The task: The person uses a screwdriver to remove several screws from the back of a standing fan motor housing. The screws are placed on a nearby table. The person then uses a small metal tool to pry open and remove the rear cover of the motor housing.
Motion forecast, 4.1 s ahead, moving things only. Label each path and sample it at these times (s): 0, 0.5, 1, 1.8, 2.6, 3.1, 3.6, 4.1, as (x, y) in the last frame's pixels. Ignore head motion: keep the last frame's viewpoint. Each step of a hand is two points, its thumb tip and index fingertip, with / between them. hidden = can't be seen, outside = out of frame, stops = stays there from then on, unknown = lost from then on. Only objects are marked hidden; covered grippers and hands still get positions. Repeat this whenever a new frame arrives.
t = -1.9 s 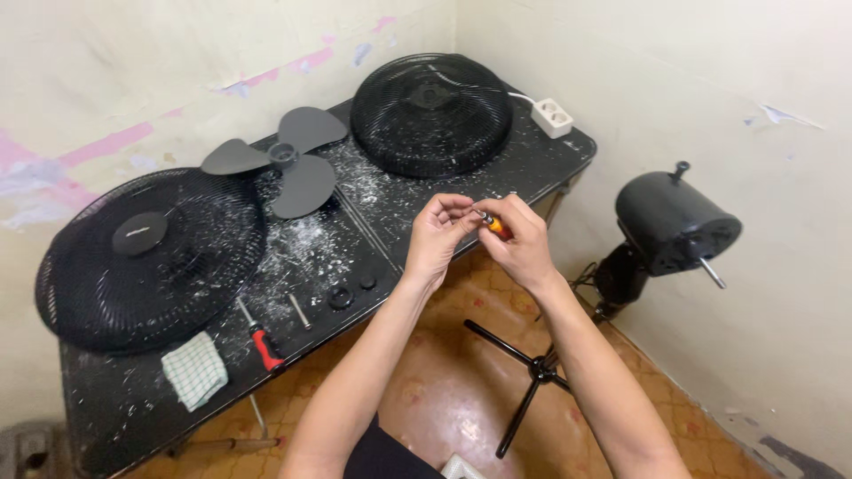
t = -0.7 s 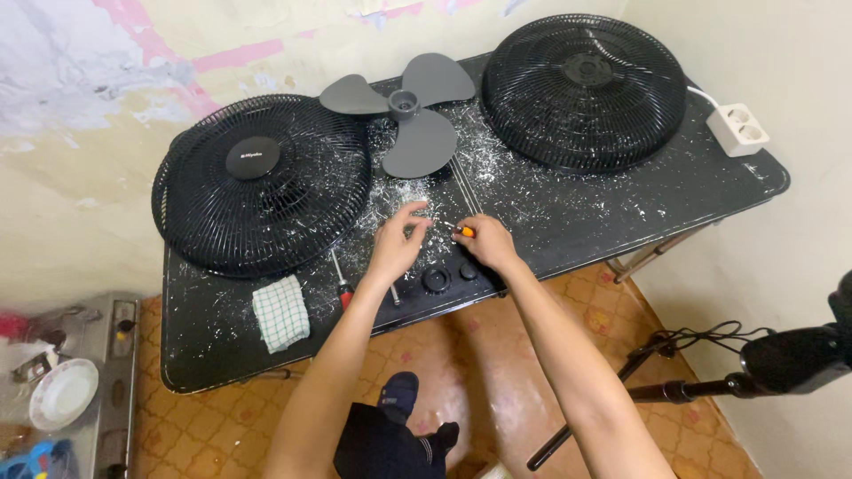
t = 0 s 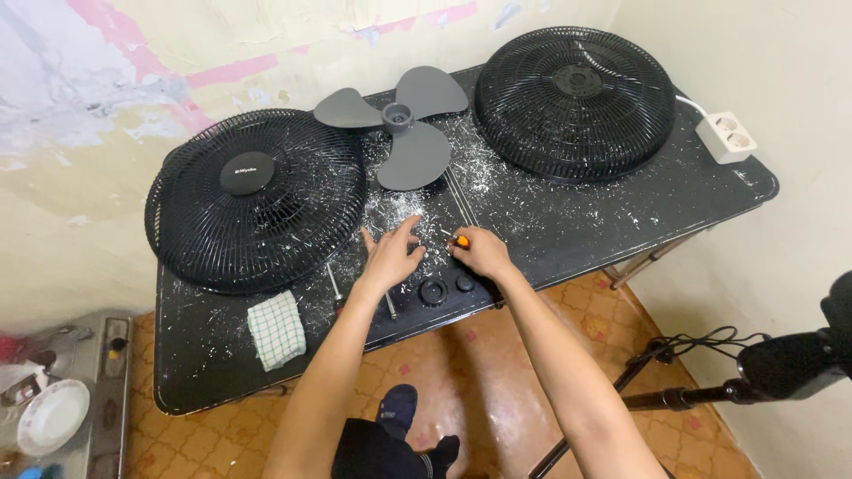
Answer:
red and orange screwdriver: (461, 241) (511, 238) (849, 354) outside outside outside outside outside
black fan motor on stand: (812, 357) (812, 357) (812, 357) (812, 357) outside outside outside outside
left hand: (421, 250)/(417, 215) (456, 231)/(459, 209) (739, 323)/(764, 300) outside outside outside outside (821, 349)/outside
right hand: (449, 249)/(455, 242) (497, 240)/(501, 239) (842, 360)/(808, 347) outside outside outside outside outside

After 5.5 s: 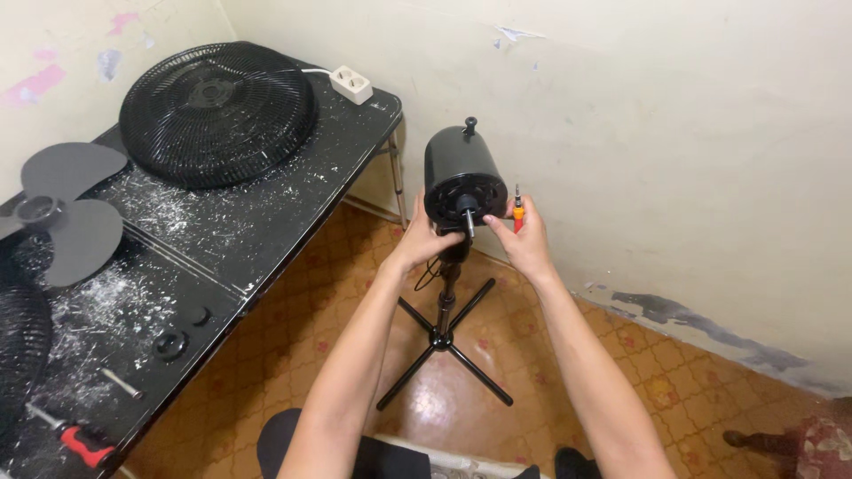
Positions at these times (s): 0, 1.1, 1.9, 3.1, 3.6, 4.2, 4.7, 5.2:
red and orange screwdriver: (518, 213) (548, 189) (341, 200) (355, 208) (365, 214) (212, 238) (157, 312) (89, 338)
left hand: (460, 235)/(434, 182) (476, 209)/(479, 168) (342, 216)/(338, 195) (352, 212)/(339, 182) (371, 221)/(353, 182) (220, 247)/(189, 215) (158, 339)/(157, 322) (104, 347)/(83, 336)
right hand: (488, 218)/(508, 215) (551, 167)/(544, 170) (371, 186)/(368, 174) (379, 236)/(385, 221) (383, 247)/(395, 231) (259, 264)/(255, 250) (166, 282)/(164, 279) (121, 351)/(110, 335)

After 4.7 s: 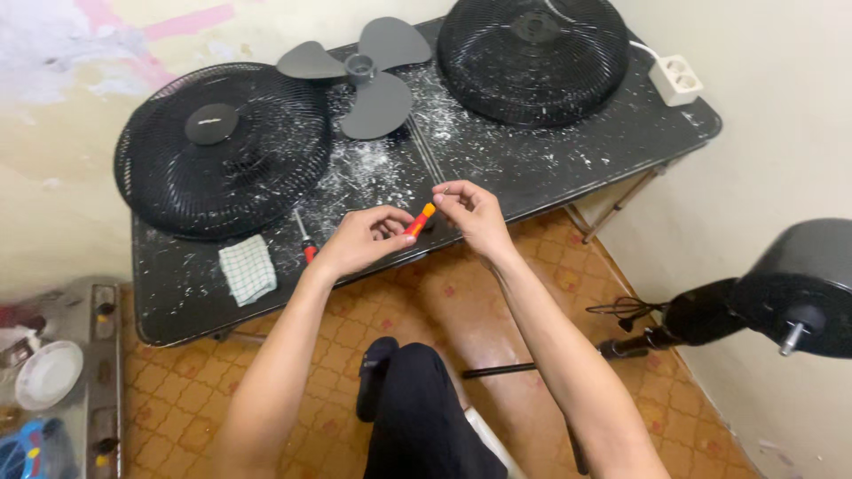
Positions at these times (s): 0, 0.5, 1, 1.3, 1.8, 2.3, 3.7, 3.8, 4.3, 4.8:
red and orange screwdriver: (421, 221) (362, 205) (338, 238) stops
black fan motor on stand: (799, 287) (799, 287) (799, 287) (799, 287) (799, 287) (799, 287) (799, 287) (778, 279) (782, 283) (794, 304)
slim silver metal tool: (353, 239) (353, 239) (353, 239) (353, 239) (362, 227) (416, 215) outside outside outside outside
left hand: (406, 241)/(409, 225) (363, 216)/(352, 197) (332, 227)/(323, 205) (334, 228)/(326, 208) (335, 227)/(327, 204) (409, 183)/(414, 175) (718, 313)/(731, 230) (710, 315)/(728, 238) (759, 337)/(745, 296) (743, 356)/(760, 332)
right hand: (439, 199)/(436, 193) (372, 229)/(374, 211) (343, 256)/(345, 239) (341, 262)/(345, 247) (365, 250)/(364, 237) (424, 233)/(430, 216) outside outside outside outside

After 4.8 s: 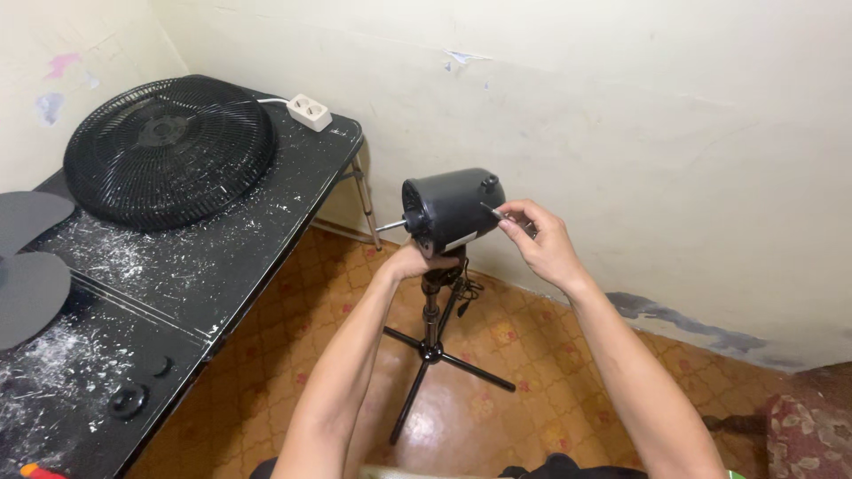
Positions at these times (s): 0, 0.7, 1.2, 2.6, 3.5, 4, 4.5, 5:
black fan motor on stand: (453, 209) (461, 212) (466, 214) (469, 217) (483, 212) (479, 213) (471, 209) (467, 205)
slim silver metal tool: (506, 218) (488, 227) (487, 231) (491, 234) (498, 256) (531, 227) (532, 232) (484, 257)
left hand: (457, 262)/(457, 238) (408, 219)/(394, 167) (452, 256)/(443, 186) (459, 263)/(446, 186) (472, 253)/(453, 180) (462, 247)/(448, 174) (456, 244)/(438, 174) (445, 229)/(435, 159)
right hand: (502, 223)/(500, 211) (486, 233)/(484, 222) (486, 235)/(485, 226) (489, 234)/(486, 230) (504, 263)/(497, 247) (493, 235)/(528, 211) (524, 230)/(534, 229) (486, 258)/(485, 248)

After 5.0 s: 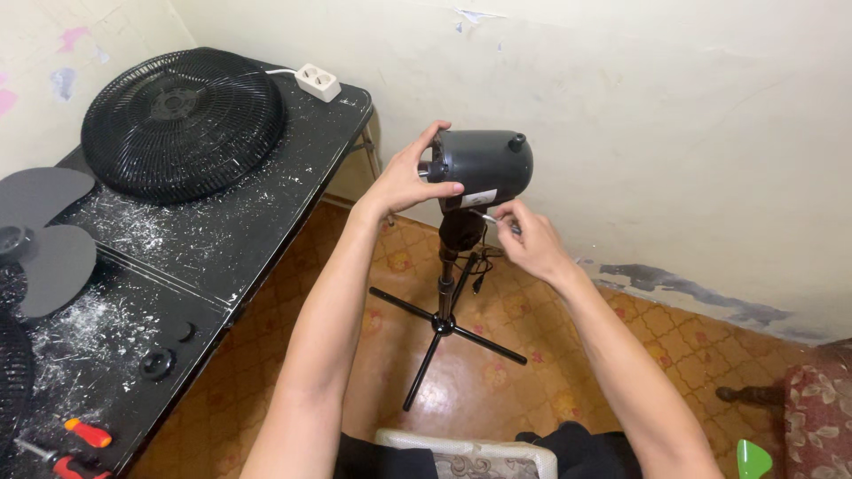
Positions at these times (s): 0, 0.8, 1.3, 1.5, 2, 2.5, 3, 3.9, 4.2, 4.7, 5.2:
black fan motor on stand: (481, 168) (469, 163) (482, 161) (478, 167) (488, 177) (469, 174) (440, 164) (407, 149) (412, 165) (410, 202) (408, 204)
slim silver metal tool: (498, 222) (482, 222) (464, 227) (477, 235) (545, 192) (527, 172) (511, 164) (526, 202) (515, 216) (467, 244) (441, 248)
left hand: (459, 192)/(447, 121) (457, 200)/(437, 124) (473, 201)/(452, 122) (469, 201)/(448, 122) (440, 226)/(440, 170) (473, 229)/(472, 211) (463, 206)/(417, 189) (447, 193)/(408, 182) (450, 198)/(396, 197) (380, 239)/(358, 211) (430, 212)/(433, 120)
right hand: (500, 223)/(498, 213) (471, 221)/(469, 213) (460, 228)/(469, 231) (484, 238)/(488, 233) (533, 189)/(540, 178) (521, 169)/(522, 158) (518, 166)/(498, 163) (527, 199)/(516, 188) (514, 211)/(508, 200) (465, 240)/(467, 233) (437, 245)/(435, 247)

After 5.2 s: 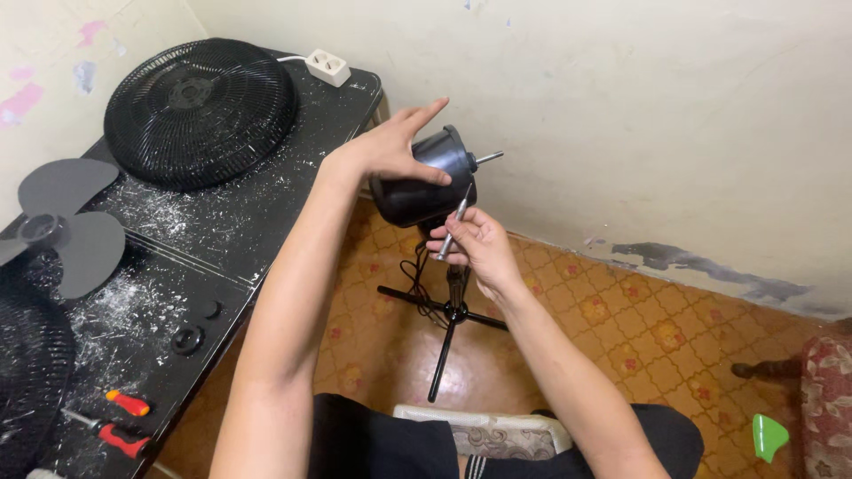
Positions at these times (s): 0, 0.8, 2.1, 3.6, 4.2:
black fan motor on stand: (422, 180) (439, 185) (449, 185) stops
slim silver metal tool: (455, 222) (462, 213) (503, 186) (482, 202) (505, 173)
left hand: (444, 186)/(445, 95) (472, 186)/(469, 120) (487, 174)/(474, 128) stops
right hand: (451, 219)/(449, 222) (464, 198)/(466, 208) (493, 180)/(493, 198) (495, 176)/(475, 198) (505, 171)/(514, 197)

